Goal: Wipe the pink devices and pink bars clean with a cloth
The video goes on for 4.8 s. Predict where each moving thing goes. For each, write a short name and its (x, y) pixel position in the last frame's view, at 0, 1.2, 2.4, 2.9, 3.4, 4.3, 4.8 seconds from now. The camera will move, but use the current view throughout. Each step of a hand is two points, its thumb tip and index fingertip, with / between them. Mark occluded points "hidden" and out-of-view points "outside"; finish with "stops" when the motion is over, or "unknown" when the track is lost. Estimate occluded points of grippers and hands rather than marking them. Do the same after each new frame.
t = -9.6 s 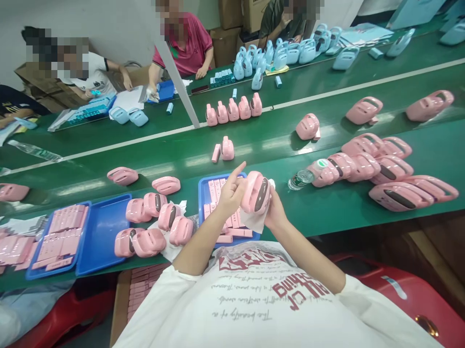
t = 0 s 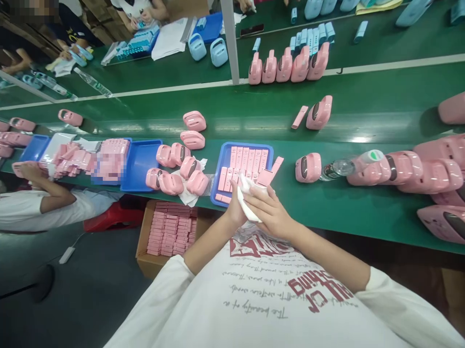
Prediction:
white cloth: (248, 197) (234, 173) (420, 162) hidden hidden (371, 152) (290, 169)
pink bar: hidden hidden (279, 166) (276, 167) (279, 170) (297, 174) (285, 173)
clear plastic bottle: (350, 165) (350, 165) (359, 169) hidden hidden (355, 174) (372, 172)
right hand: (253, 214)/(242, 199) (243, 192)/(236, 170) (422, 156)/(427, 146) unknown

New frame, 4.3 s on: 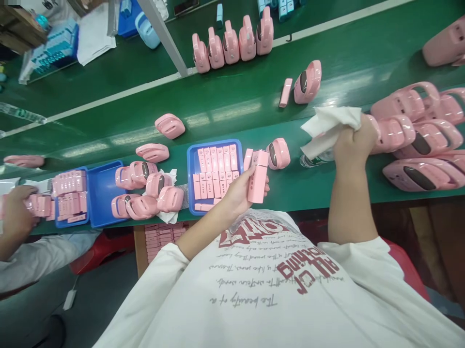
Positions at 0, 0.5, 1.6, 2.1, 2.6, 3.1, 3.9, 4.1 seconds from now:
white cloth: (328, 130) (251, 172) (292, 171) (279, 148) (237, 116) (258, 126) (343, 143) (331, 147)
pink device with handle: (278, 154) (278, 154) (278, 154) (266, 135) (229, 104) (239, 103) stops
pink bar: (258, 177) (248, 177) (233, 167) (223, 120) (219, 113) stops
pink device with handle: (170, 126) (170, 126) (170, 126) (170, 126) (187, 131) (191, 131) (233, 176) (232, 178)
clear plastic bottle: (318, 157) (333, 150) (333, 150) (333, 150) (333, 150) (333, 150) (317, 157) (307, 159)
left hand: (256, 162)/(268, 165) (233, 158)/(264, 161) (230, 153)/(249, 159) (231, 122)/(229, 122) (190, 127)/(192, 132) (183, 125)/(184, 126) (223, 181)/(233, 163) (224, 181)/(233, 166)
right hand: (345, 127)/(337, 114) (253, 185)/(243, 163) (287, 156)/(287, 159) (269, 136)/(271, 137) (231, 104)/(233, 108) (259, 117)/(260, 124) (352, 144)/(356, 127) (338, 145)/(345, 130)

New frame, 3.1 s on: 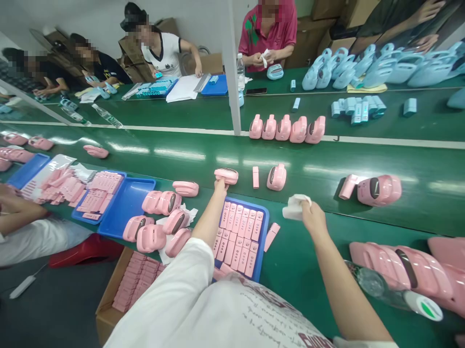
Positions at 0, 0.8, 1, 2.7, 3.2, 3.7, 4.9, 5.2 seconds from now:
white cloth: (296, 207) (404, 286) (385, 279) (452, 313) (266, 333) (301, 316) (296, 282) (312, 259)
pink device with handle: (226, 176) outside hidden hidden outside hidden outside hidden
clear plastic bottle: (389, 290) (365, 285) (351, 279) (364, 340) stops
left hand: (224, 173)/(224, 173) (258, 286)/(266, 252) (259, 288)/(266, 256) (256, 297)/(262, 270) (254, 286)/(265, 277) (265, 281)/(275, 267) (269, 289)/(266, 252) (273, 286)/(270, 246)
right hand: (299, 201)/(298, 206) (420, 299)/(422, 275) (397, 285)/(406, 269) outside (263, 342)/(257, 327) (285, 338)/(274, 294) (299, 258)/(283, 254) (305, 261)/(285, 252)

